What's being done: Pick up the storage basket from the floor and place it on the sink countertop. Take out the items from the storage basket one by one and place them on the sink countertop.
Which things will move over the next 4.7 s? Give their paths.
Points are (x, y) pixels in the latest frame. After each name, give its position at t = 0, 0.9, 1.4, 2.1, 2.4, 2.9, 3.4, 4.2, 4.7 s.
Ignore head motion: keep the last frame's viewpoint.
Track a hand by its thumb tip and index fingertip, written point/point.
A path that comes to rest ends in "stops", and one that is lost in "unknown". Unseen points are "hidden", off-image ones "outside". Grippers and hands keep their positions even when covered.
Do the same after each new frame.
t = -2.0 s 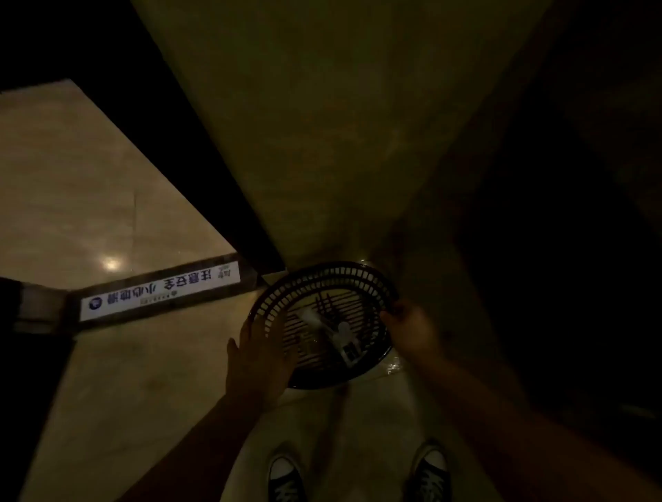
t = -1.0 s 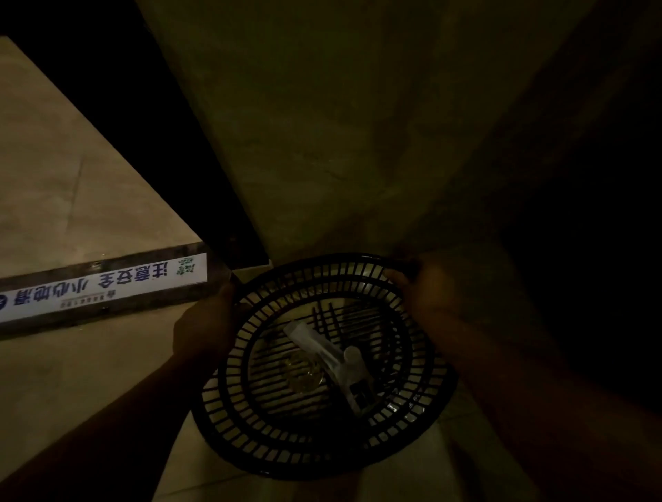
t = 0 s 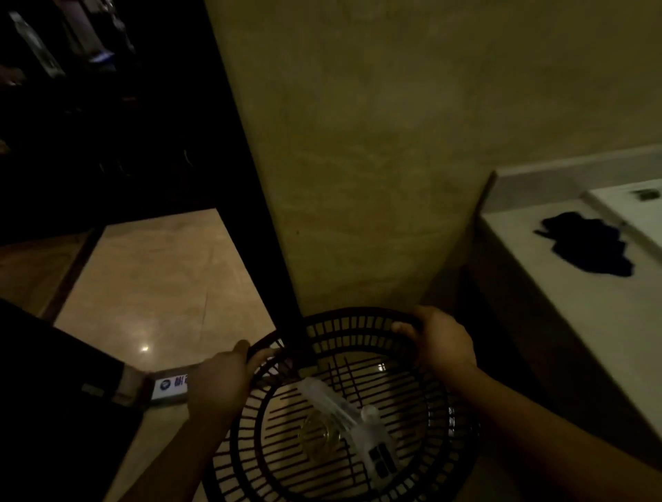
dark red plastic basket: (341, 414) outside outside outside outside outside outside outside outside
yellow translucent cup: (320, 437) (320, 437) (320, 437) (320, 437) (320, 437) (505, 268) (542, 226) outside outside
left hand: (269, 348)/(248, 349) (361, 99)/(307, 112) (600, 63)/(500, 104) (587, 93)/(540, 89) (648, 81)/(585, 81) (646, 67)/(573, 98) (645, 69)/(576, 95) (639, 70)/(580, 87) (638, 73)/(577, 93)
right hand: (394, 322)/(408, 326) (657, 66)/outside outside outside outside (569, 270)/(500, 235) (568, 221)/(523, 188) outside outside

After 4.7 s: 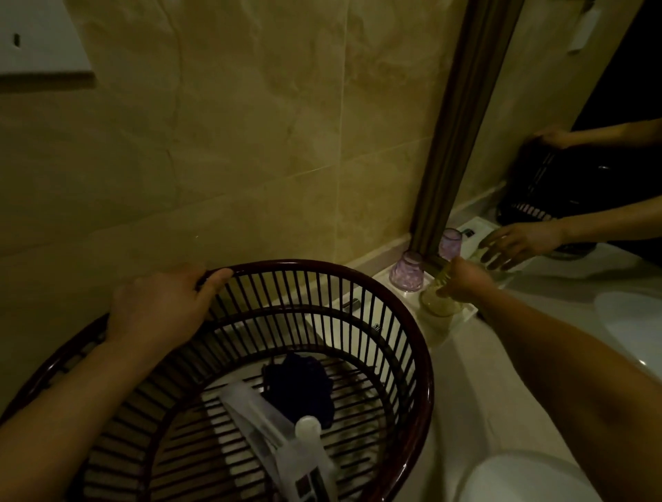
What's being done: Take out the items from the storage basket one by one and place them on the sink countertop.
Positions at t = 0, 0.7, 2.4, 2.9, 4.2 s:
dark red plastic basket: (238, 398) (241, 388) (256, 417) (256, 421) (235, 417)
small white sachet with black logo: (307, 477) (307, 477) (312, 470) (292, 378) hidden
right hand: (436, 294)/(451, 272) (439, 293)/(440, 263) (291, 456)/(293, 438) (266, 354)/(260, 356) (421, 310)/(416, 307)

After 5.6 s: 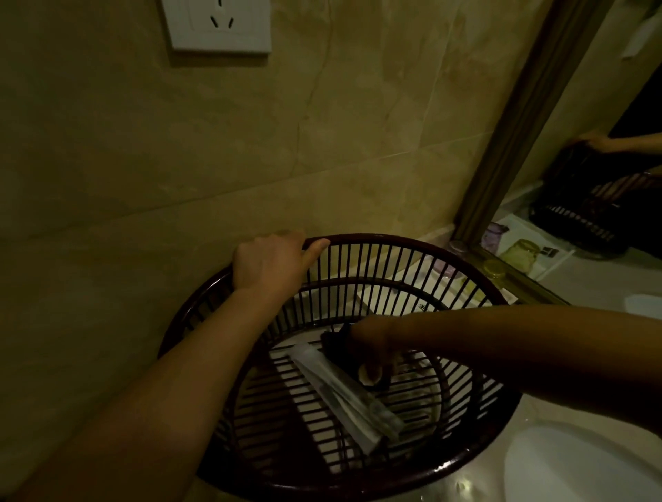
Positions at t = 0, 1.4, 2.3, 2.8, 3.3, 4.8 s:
dark red plastic basket: (341, 371) (323, 360) (342, 366) (347, 366) (346, 367) (336, 361)
small round white toiletry container: (369, 375) (485, 302) hidden hidden hidden hidden
long wrapped comb packet: (349, 390) (349, 390) (349, 390) (352, 387) (358, 313) (428, 285)
right hand: (375, 371)/(360, 360) (489, 309)/(485, 304) (332, 338)/(341, 333) (338, 381)/(334, 358) (350, 312)/(348, 310) (423, 238)/(422, 237)

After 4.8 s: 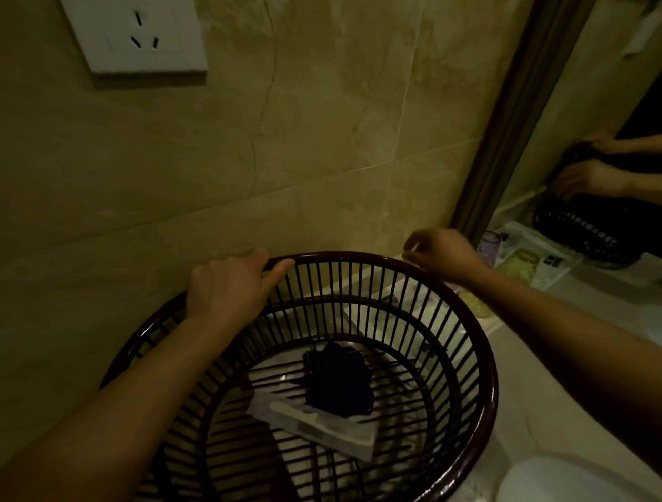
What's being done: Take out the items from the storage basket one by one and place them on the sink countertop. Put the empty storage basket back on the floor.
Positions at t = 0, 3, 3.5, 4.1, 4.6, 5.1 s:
dark red plastic basket: (302, 388) (304, 377) (298, 402) outside hidden outside
left hand: (289, 262)/(259, 267) (289, 260)/(258, 272) (286, 260)/(260, 266) (108, 347)/(78, 335) outside outside
right hand: (404, 253)/(404, 251) (419, 273)/(419, 287) (376, 282)/(386, 270) (290, 310)/(313, 318) outside outside

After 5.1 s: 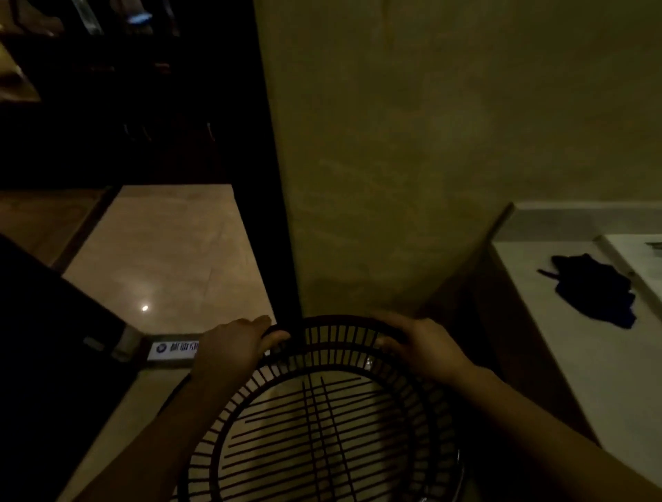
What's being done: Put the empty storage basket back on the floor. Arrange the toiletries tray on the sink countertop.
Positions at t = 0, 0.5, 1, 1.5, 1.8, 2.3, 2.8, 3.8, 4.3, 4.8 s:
dark red plastic basket: (316, 424) (338, 419) (318, 422) (322, 420) (333, 420) (333, 420) (333, 420) hidden hidden hidden
left hand: (287, 335)/(271, 325) (314, 357)/(304, 351) (316, 391)/(310, 372) (322, 386)/(315, 364) (321, 387)/(314, 365) (341, 362)/(334, 334) (423, 350)/(420, 306) (578, 314)/(562, 275) (576, 309)/(558, 271) (590, 276)/(556, 256)
right hand: (376, 340)/(370, 317) (372, 361)/(369, 350) (350, 382)/(348, 377) (352, 381)/(354, 372) (345, 379)/(352, 365) (356, 348)/(364, 334) (450, 316)/(460, 296) (604, 308)/(609, 289) (615, 264)/(627, 251) outside

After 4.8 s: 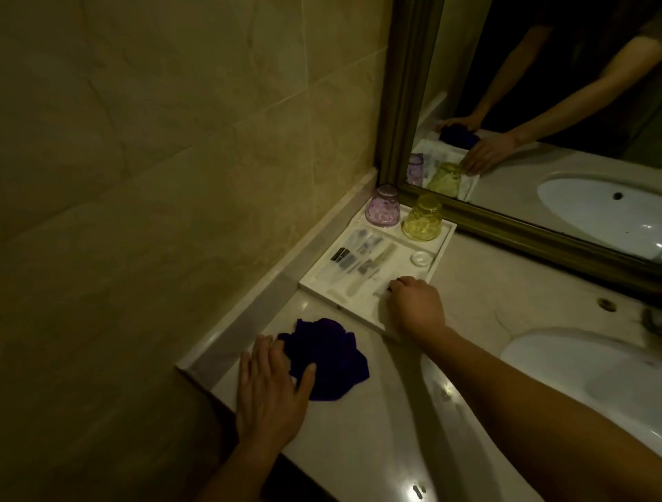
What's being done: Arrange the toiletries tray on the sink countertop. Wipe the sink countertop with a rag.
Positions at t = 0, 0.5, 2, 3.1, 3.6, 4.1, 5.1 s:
small white sachet with black logo: (394, 289) (385, 307) stops
long wrapped toothbrush packet: (370, 266) (370, 266) (384, 258) (376, 272) stops
left hand: (310, 362)/(279, 343) (310, 355)/(283, 332) (317, 351)/(305, 337) (316, 354)/(303, 333) (316, 351)/(303, 326) (317, 349)/(304, 335) (278, 352)/(278, 334)
right hand: (393, 300)/(393, 293) (385, 301)/(387, 300) (359, 280)/(349, 275) (411, 298)/(408, 282) (404, 285)/(396, 273) (414, 293)/(416, 271) (311, 356)/(304, 337)

